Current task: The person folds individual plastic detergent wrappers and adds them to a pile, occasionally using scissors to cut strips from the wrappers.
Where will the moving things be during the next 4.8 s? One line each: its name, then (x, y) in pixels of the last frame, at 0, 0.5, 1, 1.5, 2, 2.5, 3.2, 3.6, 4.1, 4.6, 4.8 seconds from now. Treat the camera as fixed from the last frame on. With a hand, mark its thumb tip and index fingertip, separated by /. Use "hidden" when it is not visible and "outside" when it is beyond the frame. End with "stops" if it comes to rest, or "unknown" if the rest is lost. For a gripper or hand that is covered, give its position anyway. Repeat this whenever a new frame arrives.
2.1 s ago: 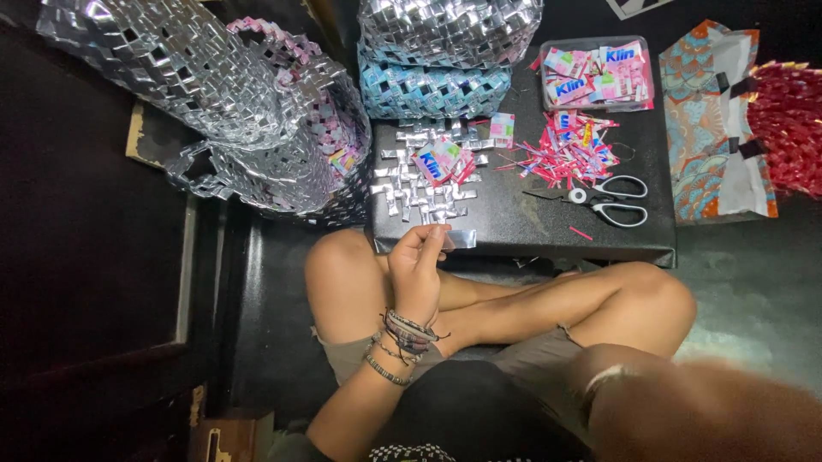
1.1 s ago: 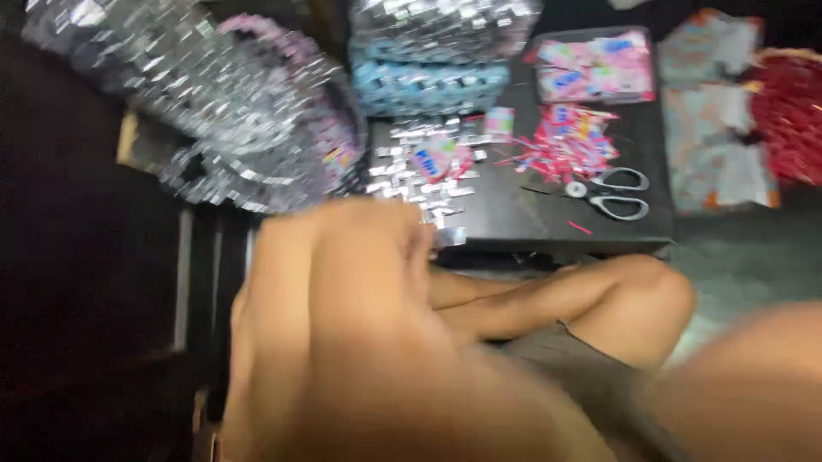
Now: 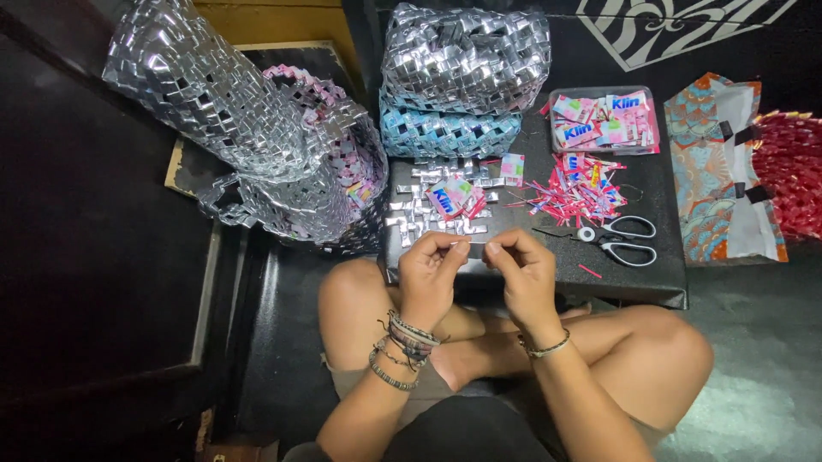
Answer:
small silver-backed detergent wrapper: (477, 250) (472, 249) (481, 256) (486, 264) (493, 282) (494, 286) (501, 287) (498, 282) stops
left hand: (466, 244)/(467, 240) (460, 250)/(456, 230) (477, 261)/(472, 269) (480, 269)/(478, 265) (472, 282)/(474, 278) (469, 282)/(472, 280) (486, 287)/(492, 288) (487, 284)/(494, 284) (478, 275)/(481, 277) (490, 270)/(492, 272) (487, 269)/(488, 274)
right hand: (487, 243)/(485, 252) (493, 256)/(494, 244) (481, 262)/(482, 246) (488, 270)/(483, 260) (515, 282)/(504, 272) (517, 294)/(510, 292) (520, 293)/(508, 300) (502, 282)/(499, 285) (509, 264)/(509, 280) (530, 256)/(508, 278) (496, 282)/(496, 272)

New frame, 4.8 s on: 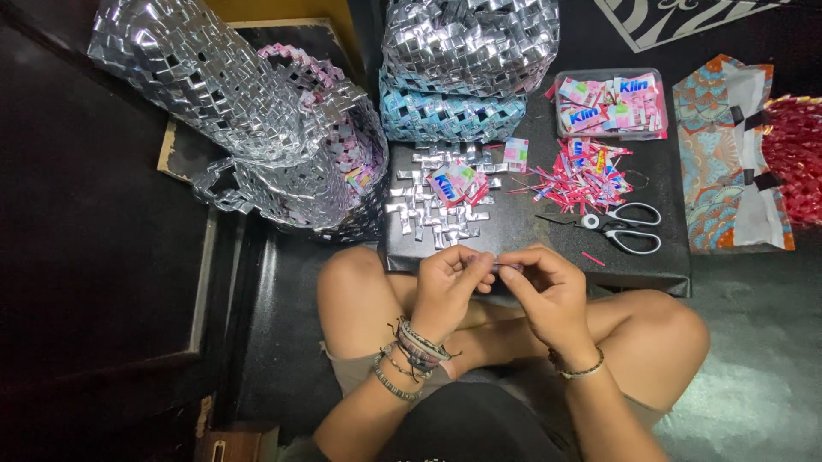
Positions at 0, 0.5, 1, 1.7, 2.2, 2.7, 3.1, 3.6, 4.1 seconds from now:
left hand: (488, 259)/(489, 264) (488, 271)/(487, 259) (480, 282)/(488, 281) (489, 272)/(500, 275) (485, 276)/(491, 286) (481, 265)/(485, 274) stops
right hand: (498, 272)/(497, 261) (504, 267)/(500, 258) (525, 283)/(518, 277) (525, 282)/(518, 287) (525, 276)/(514, 280) (501, 255)/(500, 264) (513, 250)/(511, 262) (511, 247)/(506, 262) (493, 251)/(495, 270)

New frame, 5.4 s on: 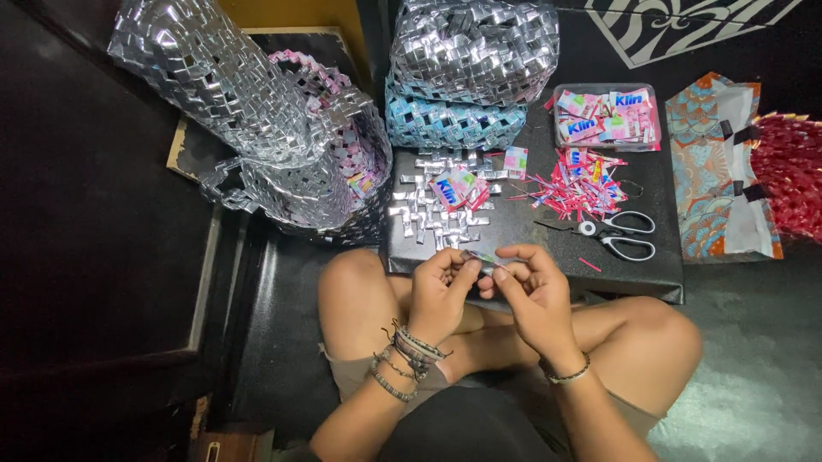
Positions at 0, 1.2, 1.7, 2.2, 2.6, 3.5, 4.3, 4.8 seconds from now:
small silver-backed detergent wrapper: (485, 261) (483, 273) (484, 268) (481, 279) (490, 268) (493, 268) (489, 267) (484, 263)
right hand: (498, 273)/(498, 251) (488, 270)/(488, 280) (489, 270)/(490, 278) (494, 276)/(494, 261) (503, 267)/(507, 254) (505, 274)/(505, 261) (496, 269)/(493, 268) (488, 272)/(490, 258)

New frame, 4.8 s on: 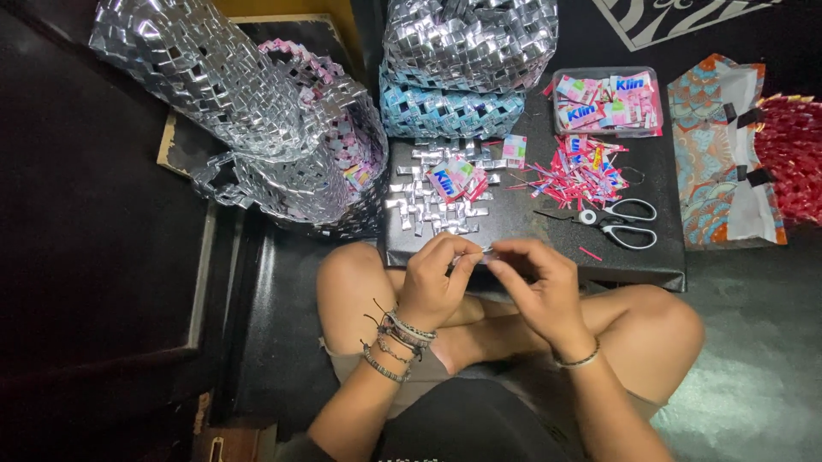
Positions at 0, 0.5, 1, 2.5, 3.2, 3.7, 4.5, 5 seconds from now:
small silver-backed detergent wrapper: (485, 255) (488, 262) (485, 255) (488, 250) (496, 255) (487, 248) (472, 266) (444, 235)
left hand: (479, 251)/(477, 255) (481, 260)/(481, 264) (494, 255)/(489, 241) (481, 243)/(484, 241) (488, 249)/(493, 235) (484, 253)/(486, 261) (466, 266)/(469, 273) (445, 246)/(425, 216)
right hand: (490, 265)/(492, 251) (495, 263)/(497, 264) (504, 254)/(501, 247) (512, 246)/(500, 239) (515, 253)/(510, 250) (494, 263)/(501, 259) (482, 266)/(479, 240) (460, 245)/(457, 221)

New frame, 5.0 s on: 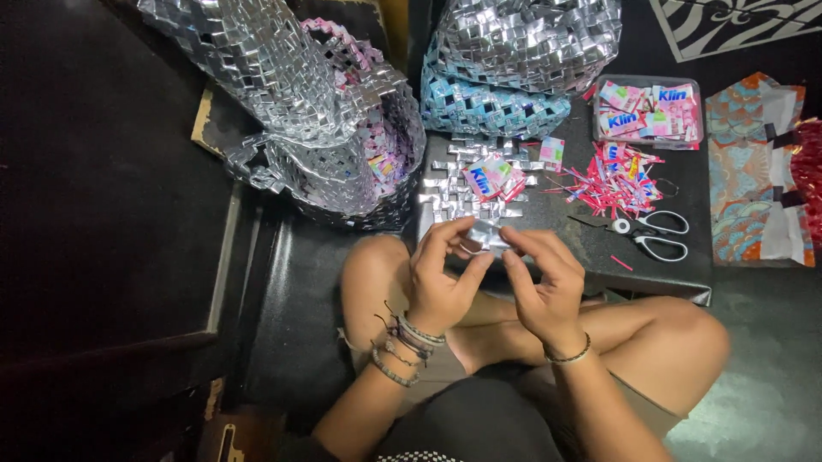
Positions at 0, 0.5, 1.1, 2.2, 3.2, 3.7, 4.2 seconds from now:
small silver-backed detergent wrapper: (488, 239) (483, 239) (497, 248) (517, 253) (570, 265) (589, 266) (607, 277)
left hand: (489, 249)/(470, 217) (471, 247)/(472, 222) (484, 255)/(488, 234) (487, 240)/(497, 244) (546, 246)/(539, 262) (583, 256)/(581, 256) (582, 278)/(595, 272)
right hand: (504, 250)/(503, 225) (500, 255)/(498, 229) (511, 259)/(515, 232) (540, 257)/(564, 262) (586, 253)/(606, 270) (605, 258)/(613, 271) (613, 282)/(627, 279)

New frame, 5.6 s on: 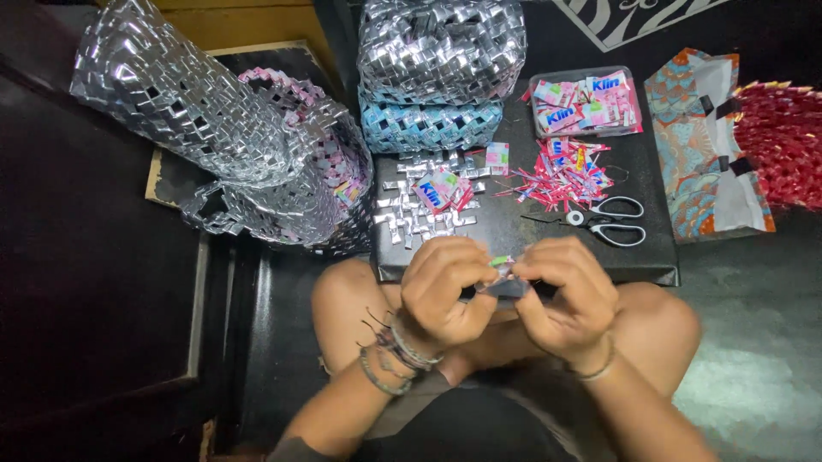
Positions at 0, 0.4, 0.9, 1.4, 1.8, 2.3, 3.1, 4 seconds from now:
small silver-backed detergent wrapper: (505, 278) (510, 275) (510, 267) (516, 292) (523, 320) (516, 297) (520, 245) (492, 242)
left hand: (499, 267)/(498, 273) (511, 263)/(495, 269) (496, 251)/(494, 252) (492, 297)/(504, 283) (489, 334)/(490, 317) (494, 309)/(485, 294) (517, 264)/(510, 262) (479, 240)/(479, 240)
right hand: (506, 281)/(516, 266) (525, 253)/(543, 270) (523, 259)/(533, 257) (526, 291)/(529, 286) (557, 342)/(563, 341) (551, 308)/(552, 312) (526, 278)/(534, 272) (492, 258)/(484, 228)

